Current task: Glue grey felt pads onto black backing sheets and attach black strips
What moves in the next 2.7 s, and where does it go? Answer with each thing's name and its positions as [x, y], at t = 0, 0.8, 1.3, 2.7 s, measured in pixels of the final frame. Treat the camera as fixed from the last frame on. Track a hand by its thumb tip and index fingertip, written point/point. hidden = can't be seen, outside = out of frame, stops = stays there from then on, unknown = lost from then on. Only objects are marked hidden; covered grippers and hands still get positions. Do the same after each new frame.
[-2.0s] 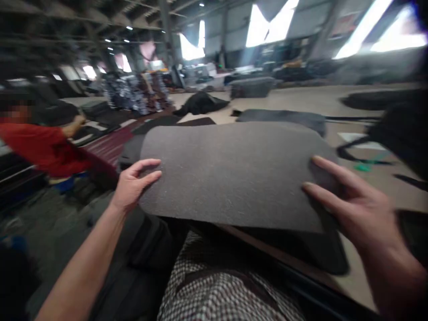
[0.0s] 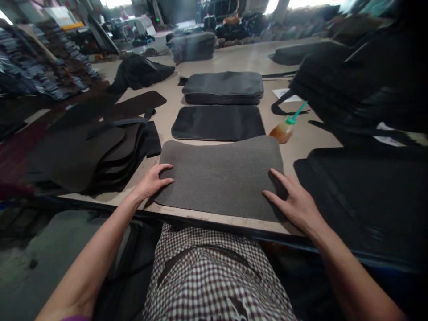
grey felt pad: [219, 177] [218, 179] [219, 182] [208, 180]
left hand: [172, 179]/[172, 168] [170, 180]/[170, 165] [172, 179]/[177, 168] [185, 176]/[185, 161]
right hand: [266, 190]/[270, 170] [266, 190]/[270, 170] [266, 193]/[260, 182] [254, 179]/[270, 164]

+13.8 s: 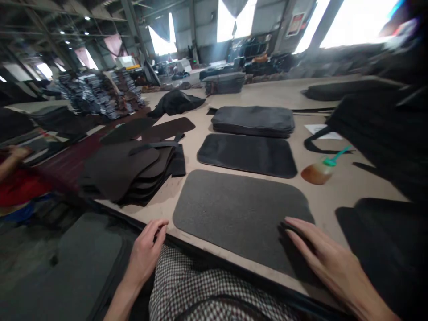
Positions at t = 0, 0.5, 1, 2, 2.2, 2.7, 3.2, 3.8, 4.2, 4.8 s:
glue bottle with green nozzle: [318, 172] [317, 170] [299, 167] [194, 200] [194, 198] [202, 182] [211, 168] [231, 166] [281, 174] [370, 194]
right hand: [290, 236]/[283, 221] [305, 172]/[331, 167] [295, 173]/[294, 158] [193, 206]/[194, 190] [193, 204]/[193, 189] [199, 185]/[201, 172] [207, 169]/[213, 160] [226, 167]/[232, 160] [276, 173]/[282, 168] [372, 191]/[373, 185]

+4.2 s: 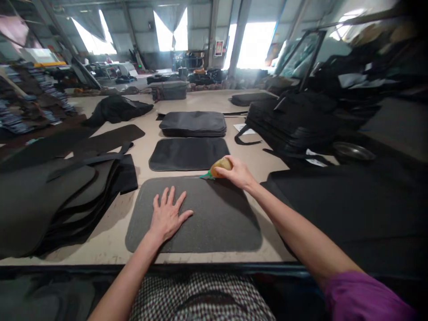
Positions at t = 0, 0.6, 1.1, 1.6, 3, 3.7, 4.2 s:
glue bottle with green nozzle: [221, 168] [271, 171] [174, 213] [159, 208] [231, 232] [326, 237] [293, 206]
left hand: [191, 211]/[185, 193] [182, 207]/[181, 194] [143, 198]/[150, 195] [125, 205]/[133, 199] [157, 229]/[157, 215] [155, 229]/[155, 212] [184, 230]/[184, 215]
right hand: [217, 168]/[221, 163] [270, 169]/[272, 164] [171, 214]/[176, 206] [151, 209]/[161, 201] [228, 234]/[228, 217] [320, 233]/[313, 219] [290, 205]/[291, 199]

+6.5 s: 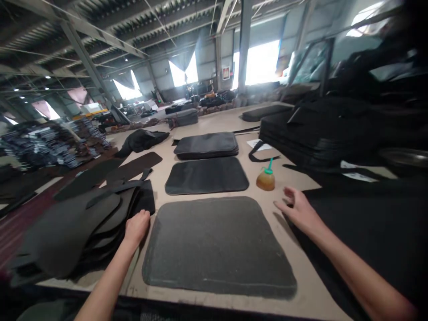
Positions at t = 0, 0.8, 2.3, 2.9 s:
black fabric strip: [148, 198] [148, 195] [233, 273] [237, 246]
left hand: [146, 215]/[149, 217] [149, 210]/[149, 212] [207, 223]/[206, 212] [226, 201]/[224, 201]
right hand: [277, 201]/[285, 188] [262, 249]/[255, 237] [248, 312]/[243, 313] [256, 274]/[247, 267]

